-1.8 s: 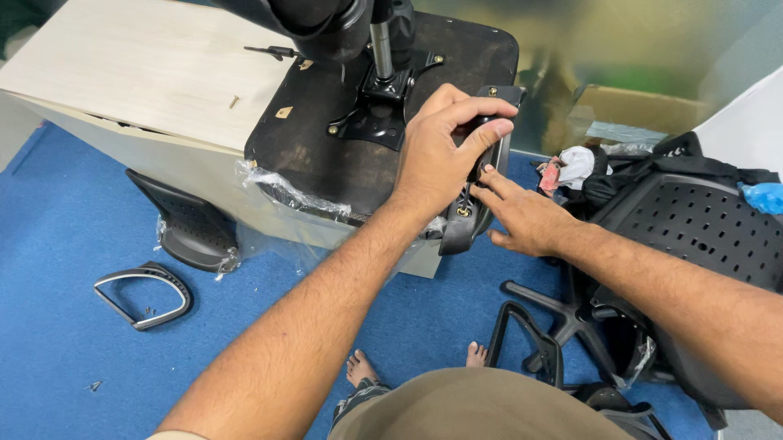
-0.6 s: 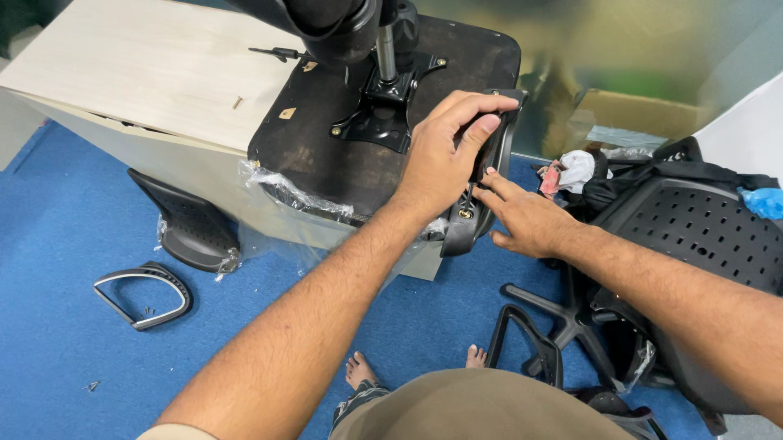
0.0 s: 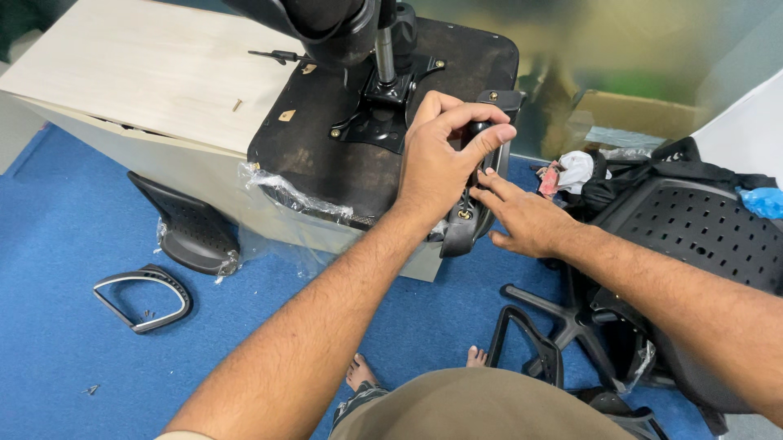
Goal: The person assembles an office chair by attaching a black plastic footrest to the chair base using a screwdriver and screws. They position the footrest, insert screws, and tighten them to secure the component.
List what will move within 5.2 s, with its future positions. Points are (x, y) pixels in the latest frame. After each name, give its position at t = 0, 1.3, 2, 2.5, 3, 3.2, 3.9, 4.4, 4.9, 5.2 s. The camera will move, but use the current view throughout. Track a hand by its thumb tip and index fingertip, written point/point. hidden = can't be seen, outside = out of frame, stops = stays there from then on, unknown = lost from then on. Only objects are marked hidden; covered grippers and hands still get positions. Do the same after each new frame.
left hand: (506, 134)/(504, 116) (513, 133)/(514, 112) (508, 131)/(508, 115) (495, 112)/(504, 104) (513, 133)/(518, 118) (513, 133)/(512, 116) (502, 134)/(501, 113) (498, 126)/(504, 103) (497, 120)/(504, 101) (508, 138)/(495, 111)

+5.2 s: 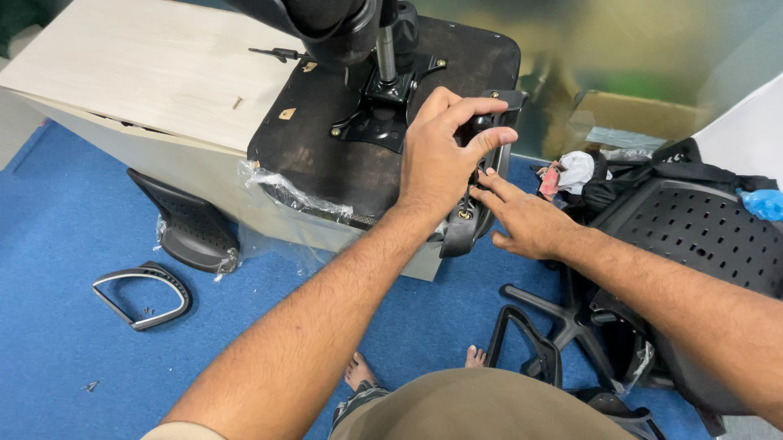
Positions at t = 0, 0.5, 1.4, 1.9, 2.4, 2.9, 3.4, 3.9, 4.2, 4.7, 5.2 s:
left hand: (511, 139)/(498, 112) (510, 134)/(508, 107) (503, 127)/(509, 104) (493, 119)/(500, 98) (510, 130)/(509, 116) (501, 128)/(505, 110) (514, 134)/(511, 108) (502, 124)/(515, 102) (516, 139)/(517, 115) (509, 124)/(517, 104) (510, 124)/(511, 107)

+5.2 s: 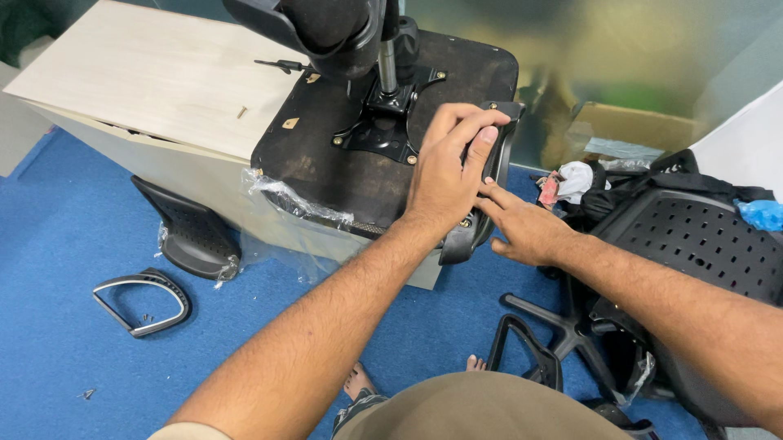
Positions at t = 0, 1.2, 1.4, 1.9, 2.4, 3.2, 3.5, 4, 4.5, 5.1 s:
black-handled screwdriver: (480, 152) (480, 147) (481, 148) (478, 151) (475, 152) (474, 152) (476, 151) (482, 147) (470, 146) (406, 164)
left hand: (504, 132)/(505, 116) (504, 135)/(504, 121) (496, 133)/(505, 115) (493, 131)/(504, 115) (501, 135)/(500, 118) (499, 136)/(504, 119) (494, 140)/(496, 122) (503, 146)/(507, 115) (488, 137)/(490, 116) (416, 159)/(406, 124)
right hand: (497, 244)/(472, 199) (495, 245)/(471, 199) (495, 245)/(470, 199) (494, 244)/(470, 198) (494, 244)/(468, 196) (493, 243)/(471, 198) (494, 245)/(469, 197) (494, 246)/(471, 199) (492, 246)/(470, 197) (397, 181)/(386, 157)

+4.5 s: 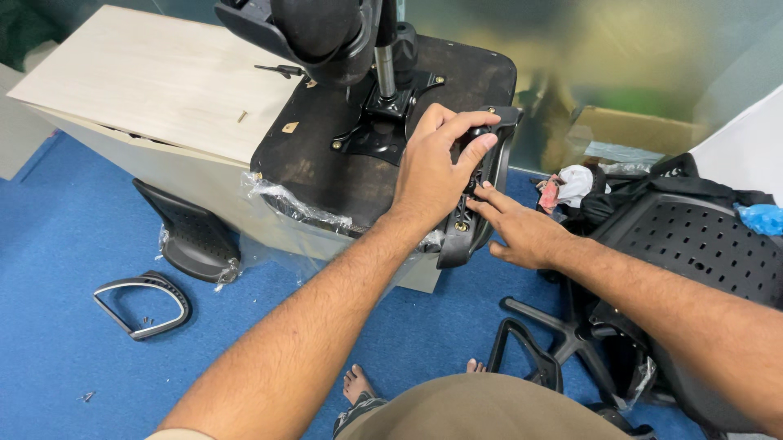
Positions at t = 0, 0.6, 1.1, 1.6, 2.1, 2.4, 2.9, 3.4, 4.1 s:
black-handled screwdriver: (473, 149) (409, 166) (348, 173) (331, 159) (336, 167) (325, 167) (324, 168) (342, 171) (446, 204)
brass screw: (242, 116) (242, 116) (242, 116) (242, 116) (242, 116) (244, 114) hidden hidden (378, 171)
left hand: (492, 140)/(493, 119) (420, 161)/(410, 126) (288, 159)/(296, 156) (257, 155)/(257, 155) (260, 135)/(259, 130) (269, 128)/(267, 118) (270, 132)/(269, 131) (285, 95)/(289, 87) (400, 164)/(403, 155)
right hand: (494, 249)/(472, 200) (400, 184)/(389, 160) (330, 192)/(349, 177) (321, 175)/(336, 157) (326, 180)/(339, 152) (313, 181)/(329, 152) (313, 180)/(330, 147) (326, 183)/(348, 159) (428, 221)/(445, 205)

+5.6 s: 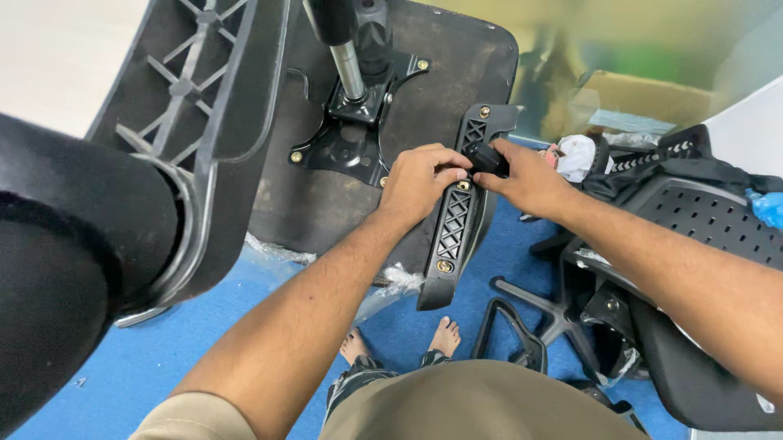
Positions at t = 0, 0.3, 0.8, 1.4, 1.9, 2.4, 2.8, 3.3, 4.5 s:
black-handled screwdriver: (491, 161) (488, 165) (494, 167) (499, 166) (512, 137) (506, 127) (509, 117) (508, 117) (485, 138)
right hand: (476, 181)/(488, 167) (476, 185)/(487, 173) (480, 187)/(494, 175) (484, 187)/(495, 172) (495, 149)/(502, 146) (487, 121)/(500, 100) (502, 98)/(514, 76) (500, 105)/(520, 73) (487, 126)/(492, 107)

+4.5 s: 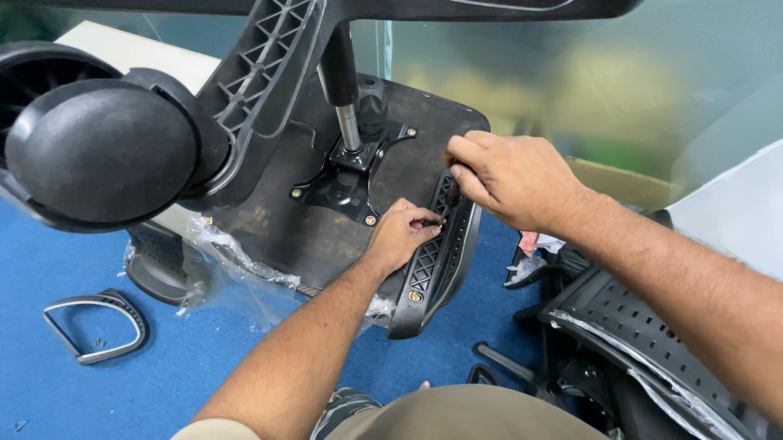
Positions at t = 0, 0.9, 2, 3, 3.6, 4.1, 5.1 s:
left hand: (437, 232)/(439, 220) (438, 231)/(440, 220) (440, 231)/(441, 218) (438, 231)/(440, 218) (439, 232)/(441, 219) (439, 232)/(441, 219) (402, 233)/(396, 224)
right hand: (458, 175)/(464, 163) (466, 167)/(479, 157) (459, 170)/(465, 152) (461, 167)/(484, 156) (457, 164)/(468, 152) (457, 167)/(469, 155) (473, 168)/(484, 158)

